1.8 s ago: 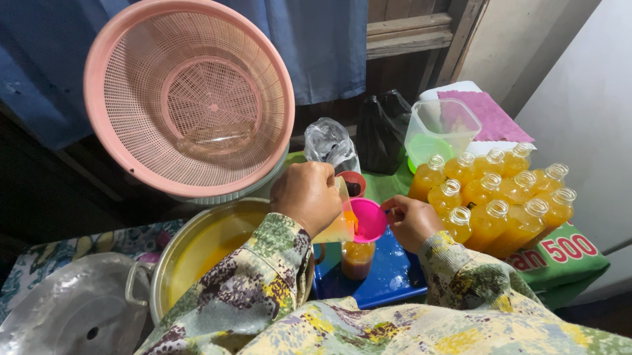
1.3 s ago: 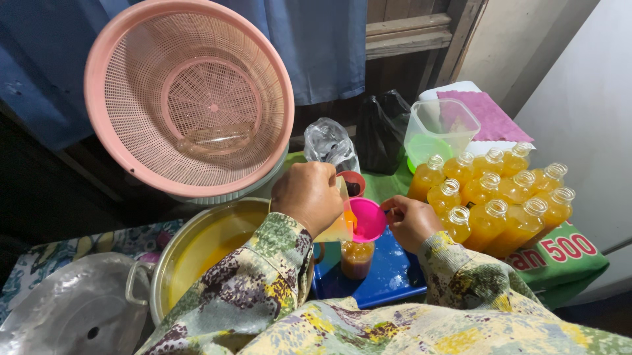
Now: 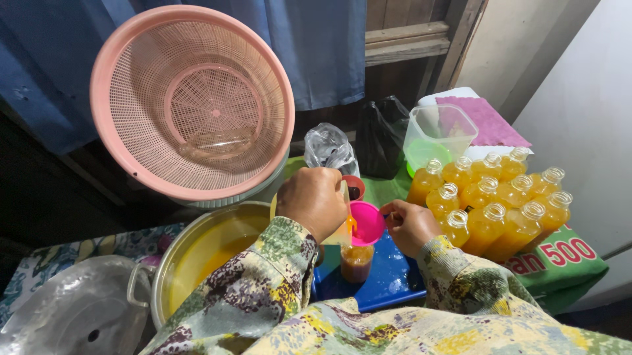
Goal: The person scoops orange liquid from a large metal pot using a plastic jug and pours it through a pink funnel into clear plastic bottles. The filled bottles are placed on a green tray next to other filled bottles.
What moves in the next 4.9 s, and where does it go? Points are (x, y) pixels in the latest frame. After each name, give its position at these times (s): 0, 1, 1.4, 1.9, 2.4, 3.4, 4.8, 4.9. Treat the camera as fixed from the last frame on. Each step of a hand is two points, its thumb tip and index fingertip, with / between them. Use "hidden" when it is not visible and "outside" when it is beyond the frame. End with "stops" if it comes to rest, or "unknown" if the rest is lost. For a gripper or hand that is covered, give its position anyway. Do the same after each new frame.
translucent yellowish plastic jug: (339, 229) (340, 234) (283, 202) (285, 200) (288, 198) (297, 196) (293, 230) (295, 230)
pink funnel: (365, 223) (366, 223) (366, 223) (366, 223) (367, 223) (370, 226) (406, 223) (405, 232)
left hand: (341, 189)/(339, 190) (343, 192)/(345, 193) (346, 192)/(347, 195) (346, 195)/(353, 193) (352, 200)/(360, 194) (358, 203)/(360, 201) (265, 215)/(264, 222) (268, 215)/(266, 222)
right hand: (387, 224)/(384, 213) (388, 223)/(384, 213) (389, 223)/(384, 213) (387, 223)/(383, 213) (388, 223)/(383, 213) (388, 220)/(384, 213) (429, 236)/(428, 223) (424, 243)/(422, 233)

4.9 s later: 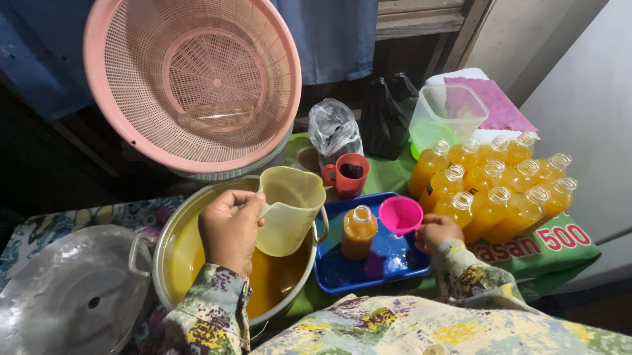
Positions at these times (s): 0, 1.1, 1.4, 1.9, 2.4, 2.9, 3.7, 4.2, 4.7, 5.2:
translucent yellowish plastic jug: (289, 210) (313, 217) (313, 216) (309, 217) (319, 210) (364, 197) (361, 224) (371, 229) stops
pink funnel: (401, 215) (398, 254) (398, 254) (398, 254) (398, 254) (398, 254) (398, 254) (398, 254) hidden hidden
clear bottle of orange liquid: (358, 234) (345, 244) (336, 245) (298, 236) (296, 249) (520, 229) outside outside outside outside
left hand: (262, 194)/(260, 200) (289, 203)/(290, 211) (287, 201)/(289, 210) (285, 200)/(285, 209) (297, 193)/(297, 202) (339, 190)/(340, 194) (364, 241)/(338, 223) (488, 217)/(456, 156) (603, 192)/(568, 140) outside
right hand: (419, 227)/(418, 216) (358, 223)/(372, 207) (364, 223)/(377, 210) (372, 205)/(390, 196) (378, 211)/(396, 198) (431, 193)/(443, 176) (435, 195)/(440, 174) (473, 179)/(485, 163) (586, 149)/(590, 135) outside

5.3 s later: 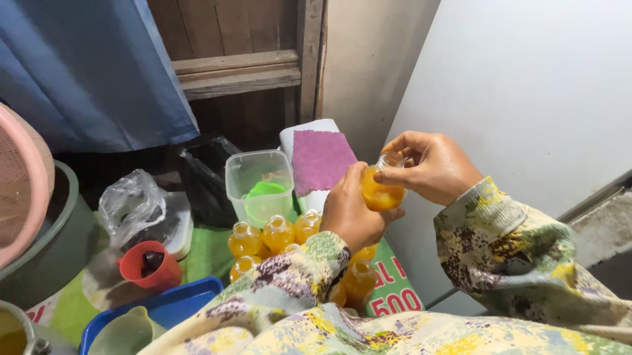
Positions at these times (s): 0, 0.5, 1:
clear bottle of orange liquid: (382, 186) (385, 192) (364, 216)
left hand: (401, 215)/(370, 174) (367, 245)/(362, 225) (364, 260)/(354, 244)
right hand: (381, 174)/(389, 161) (385, 173)/(392, 162) (364, 208)/(366, 194)

